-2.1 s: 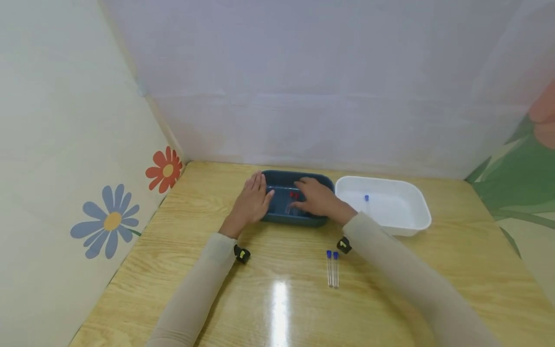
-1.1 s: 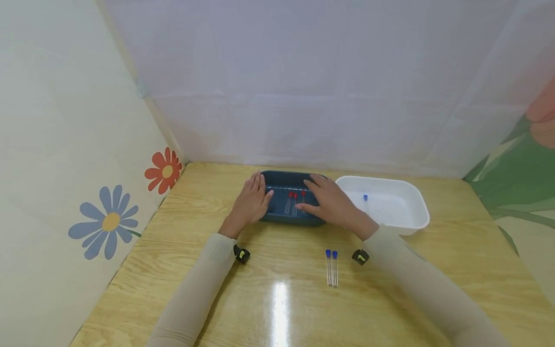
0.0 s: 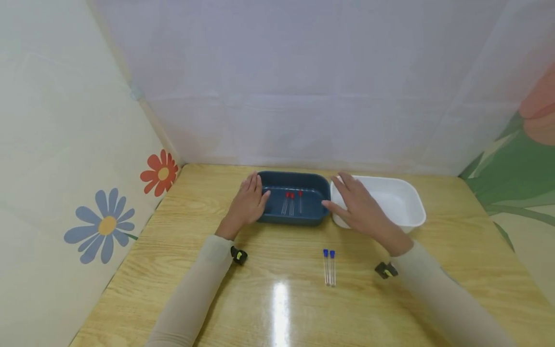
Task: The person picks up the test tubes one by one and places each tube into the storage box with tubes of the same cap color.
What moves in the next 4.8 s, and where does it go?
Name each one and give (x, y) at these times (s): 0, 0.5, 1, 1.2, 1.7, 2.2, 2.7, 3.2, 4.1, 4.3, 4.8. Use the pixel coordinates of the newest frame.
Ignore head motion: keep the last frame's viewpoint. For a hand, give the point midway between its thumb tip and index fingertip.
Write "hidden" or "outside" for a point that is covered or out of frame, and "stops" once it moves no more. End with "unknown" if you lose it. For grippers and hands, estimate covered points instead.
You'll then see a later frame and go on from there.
right hand: (320, 190) (334, 190) unknown

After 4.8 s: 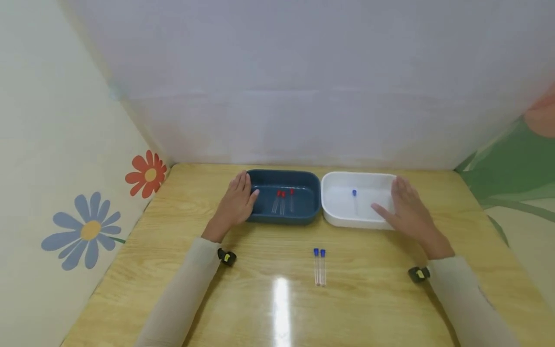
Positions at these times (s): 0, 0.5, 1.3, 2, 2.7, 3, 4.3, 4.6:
left hand: (243, 183) (244, 183) (241, 179) (252, 194) (260, 205) (266, 214) (293, 248) (298, 256)

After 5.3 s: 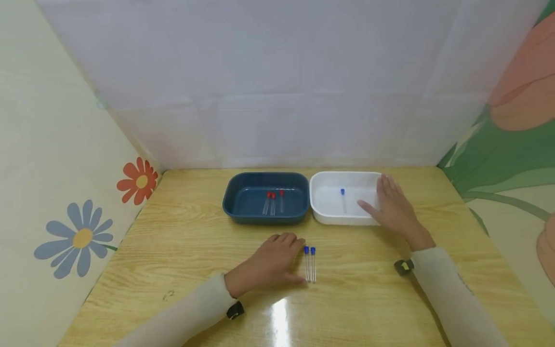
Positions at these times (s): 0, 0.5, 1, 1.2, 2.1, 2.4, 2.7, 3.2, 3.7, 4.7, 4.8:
blue-capped test tube: (307, 264) (307, 264) (307, 264) (308, 263) (308, 262) (308, 258) (309, 250) (313, 242) (317, 234) (322, 211) (322, 208)
left hand: (297, 261) (298, 264) (298, 264) (299, 264) (300, 261) (299, 256) (300, 249) (304, 239) (308, 231) (313, 210) (313, 207)

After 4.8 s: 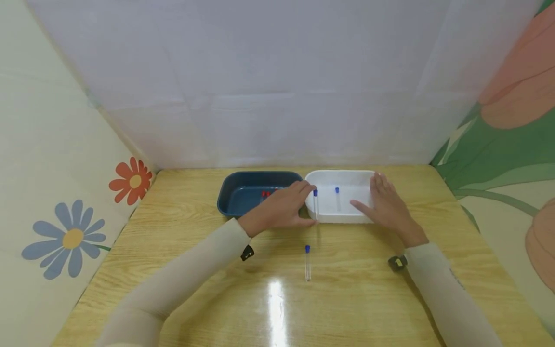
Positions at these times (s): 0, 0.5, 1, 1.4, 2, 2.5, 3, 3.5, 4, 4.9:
blue-capped test tube: (317, 206) (319, 199) (323, 194) (327, 191) (330, 193) (333, 196) (333, 198) stops
left hand: (307, 205) (311, 199) (315, 193) (318, 190) (321, 192) (325, 194) (325, 197) (325, 199) (326, 199) (329, 195)

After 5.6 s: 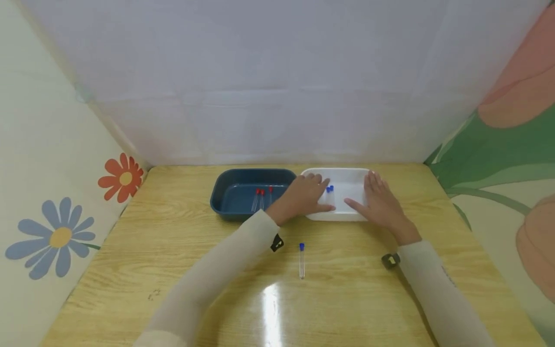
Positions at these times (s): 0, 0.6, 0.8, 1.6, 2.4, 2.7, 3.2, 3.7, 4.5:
left hand: (323, 194) (315, 202) (314, 205) (313, 216) (304, 229) (301, 235) (297, 245) (294, 258) (294, 262)

